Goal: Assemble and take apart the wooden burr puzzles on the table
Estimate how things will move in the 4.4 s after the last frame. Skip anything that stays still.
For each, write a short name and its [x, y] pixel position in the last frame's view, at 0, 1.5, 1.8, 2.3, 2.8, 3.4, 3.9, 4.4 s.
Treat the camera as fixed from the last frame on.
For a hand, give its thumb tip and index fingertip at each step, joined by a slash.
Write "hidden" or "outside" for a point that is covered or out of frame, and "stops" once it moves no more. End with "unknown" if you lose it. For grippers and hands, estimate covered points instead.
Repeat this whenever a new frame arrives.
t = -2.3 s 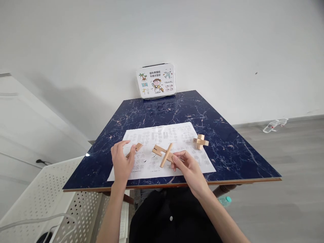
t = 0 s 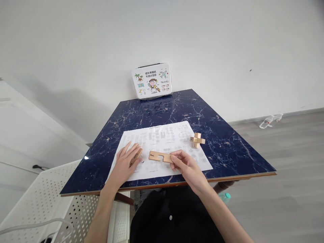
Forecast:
flat notched wooden puzzle piece: [160, 157] [138, 160] [135, 153] stops
flat slotted wooden puzzle piece: [135, 157] [134, 154] [133, 149] stops
flat slotted wooden puzzle piece: [131, 152] [131, 152] [131, 146] [130, 145] stops
assembled wooden burr puzzle: [197, 140] [197, 140] [197, 140] [197, 140] [197, 140] [195, 143] [191, 148] [181, 152]
left hand: [142, 158]/[143, 148] [141, 161]/[138, 153] [137, 153]/[135, 144] [135, 153]/[130, 143] [128, 163]/[125, 155] [126, 162]/[124, 157] [127, 162]/[125, 159] [137, 164]/[133, 155]
right hand: [172, 154]/[171, 158] [169, 158]/[169, 160] [169, 158]/[169, 160] [168, 159]/[168, 161] [202, 145]/[206, 142] [197, 149]/[196, 142] [191, 156]/[188, 151] [185, 157]/[183, 160]

